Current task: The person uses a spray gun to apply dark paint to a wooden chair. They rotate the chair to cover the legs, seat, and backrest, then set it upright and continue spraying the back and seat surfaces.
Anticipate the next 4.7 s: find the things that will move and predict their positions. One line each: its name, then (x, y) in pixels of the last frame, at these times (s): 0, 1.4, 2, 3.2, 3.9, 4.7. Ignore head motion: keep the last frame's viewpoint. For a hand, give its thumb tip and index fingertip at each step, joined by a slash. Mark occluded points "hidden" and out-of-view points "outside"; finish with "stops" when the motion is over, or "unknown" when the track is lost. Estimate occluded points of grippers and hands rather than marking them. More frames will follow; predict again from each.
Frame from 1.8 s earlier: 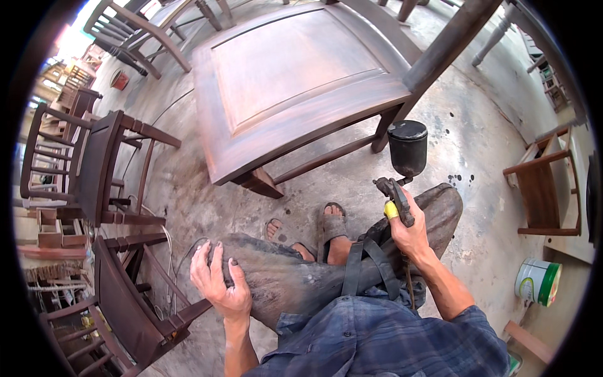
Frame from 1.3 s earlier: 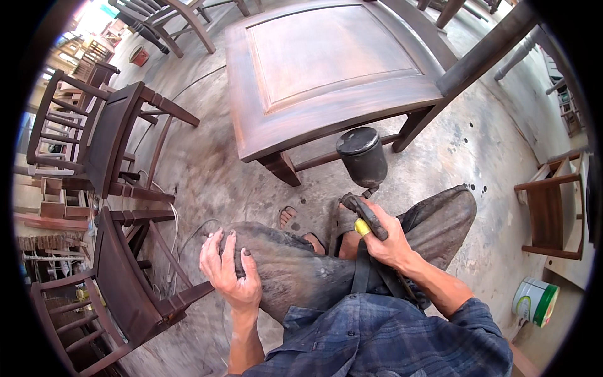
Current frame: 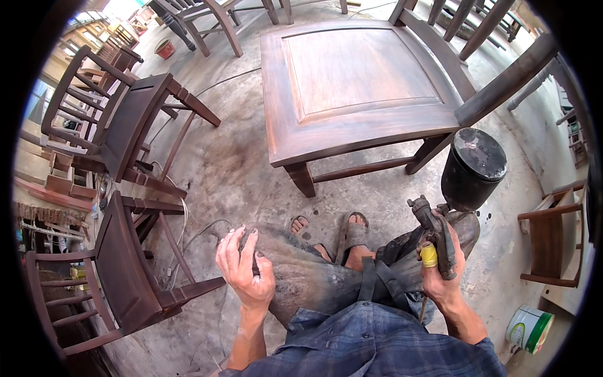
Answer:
spray gun with black paint cup: (450, 205) (483, 199) (502, 185) (454, 210) (482, 207) (447, 206)
right hand: (422, 247)/(431, 218) (459, 236)/(472, 206) (478, 223)/(485, 195) (428, 252)/(437, 217) (459, 238)/(471, 212) (430, 251)/(438, 216)

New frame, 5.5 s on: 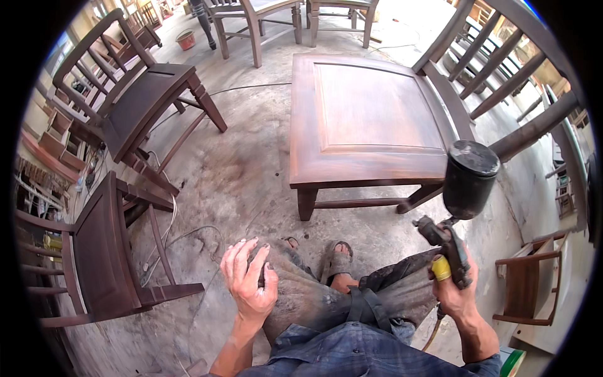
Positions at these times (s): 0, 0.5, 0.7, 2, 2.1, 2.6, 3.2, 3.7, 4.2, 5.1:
spray gun with black paint cup: (456, 217) (362, 198) (373, 200) (557, 201) (570, 180) (530, 177) (572, 162) (578, 150) (515, 170) (516, 127)
left hand: (267, 270)/(264, 250) (265, 273)/(260, 254) (260, 274)/(255, 255) (379, 248)/(392, 239) (375, 259)/(389, 249) (369, 266)/(383, 256) stops
right hand: (435, 261)/(439, 233) (358, 262)/(350, 218) (368, 263)/(362, 220) (529, 219)/(539, 197) (544, 193)/(550, 174) (505, 188)/(514, 172) (549, 167)/(548, 156) (558, 151)/(556, 140) (495, 183)/(501, 168) (493, 138)/(500, 126)

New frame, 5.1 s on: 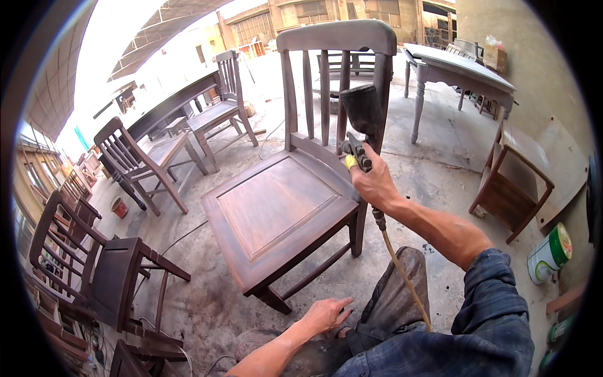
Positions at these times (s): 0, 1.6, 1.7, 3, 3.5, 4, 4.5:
spray gun with black paint cup: (361, 134) (339, 85) (338, 80) (339, 42) (315, 57) (318, 104) (315, 99)
right hand: (349, 160)/(350, 146) (329, 112)/(330, 102) (327, 104)/(329, 95) (324, 63)/(328, 61) (303, 76)/(307, 68) (307, 122)/(311, 117) (305, 119)/(309, 113)

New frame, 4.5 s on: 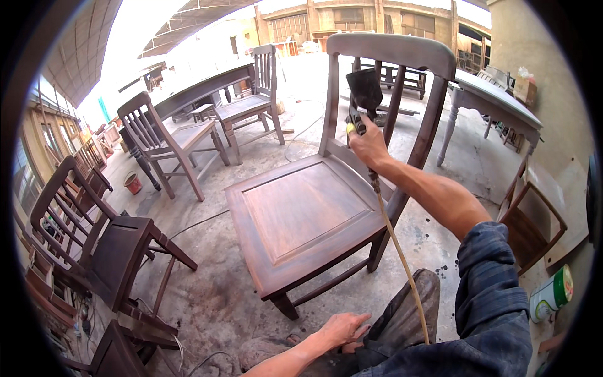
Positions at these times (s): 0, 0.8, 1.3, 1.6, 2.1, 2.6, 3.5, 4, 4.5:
spray gun with black paint cup: (362, 108) (364, 95) (369, 142) (428, 212) (451, 249) (432, 257) (390, 213) (388, 207) (385, 214)
brown wooden slat-back chair: (334, 193) (334, 193) (334, 193) (334, 193) (341, 202) (288, 190) stops
left hand: (366, 327)/(370, 315) (366, 326)/(368, 314) (354, 304)/(357, 289) (311, 274)/(302, 254) (304, 282)/(301, 255) (230, 265)/(221, 234) (268, 340)/(263, 333) stops
right hand: (350, 127)/(354, 121) (352, 114)/(354, 106) (361, 159)/(360, 154) (419, 244)/(417, 219) (438, 275)/(441, 256) (422, 290)/(427, 263) (393, 255)/(390, 221) (388, 247)/(389, 211) (385, 257)/(386, 221)

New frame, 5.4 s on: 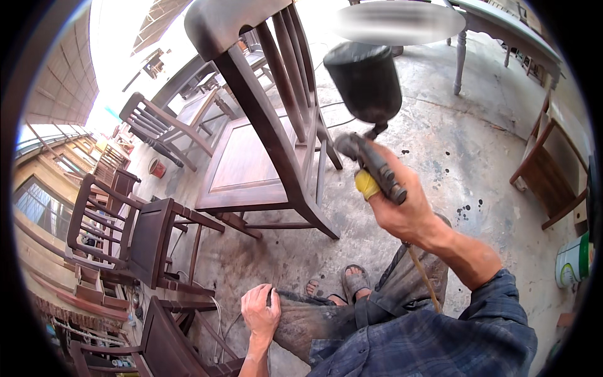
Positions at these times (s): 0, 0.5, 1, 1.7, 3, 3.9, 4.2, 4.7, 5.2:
spray gun with black paint cup: (369, 127) (368, 92) (379, 52) (365, 43) (349, 14) outside (347, 23) (390, 121) (462, 217)
right hand: (360, 180)/(359, 141) (361, 135)/(357, 114) (366, 97)/(361, 80) (353, 72)/(351, 75) (338, 35)/(341, 39) (326, 9)/(334, 18) (337, 45)/(339, 50) (385, 157)/(383, 138) (448, 252)/(453, 229)

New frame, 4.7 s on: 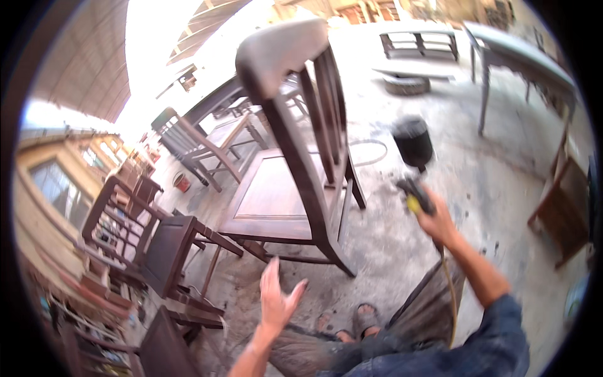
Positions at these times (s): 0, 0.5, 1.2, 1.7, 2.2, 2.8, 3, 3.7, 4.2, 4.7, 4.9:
spray gun with black paint cup: (415, 170) (475, 263) (476, 261) (478, 256) (472, 257) (479, 250) (448, 235) (347, 251) (309, 205) (298, 212) (289, 222)
brown wooden slat-back chair: (294, 184) (300, 186) (294, 245) (294, 245) (294, 245) (294, 238) (277, 216) (253, 191) (242, 185) (240, 192) (239, 194)
left hand: (305, 283)/(279, 260) (325, 202)/(313, 198) (270, 348)/(227, 334) (233, 365)/(250, 319) (319, 350)/(279, 342) (251, 272)/(249, 263) (205, 236)/(212, 233) (162, 182)/(173, 191) (155, 176)/(162, 180) (156, 183)/(161, 186) (157, 182)/(162, 186)
right hand: (407, 205)/(407, 186) (460, 297)/(466, 275) (465, 289)/(468, 265) (466, 286)/(469, 263) (463, 289)/(466, 266) (467, 276)/(470, 254) (442, 263)/(442, 241) (355, 269)/(347, 256) (314, 227)/(310, 216) (307, 234)/(297, 220) (298, 241)/(290, 227)

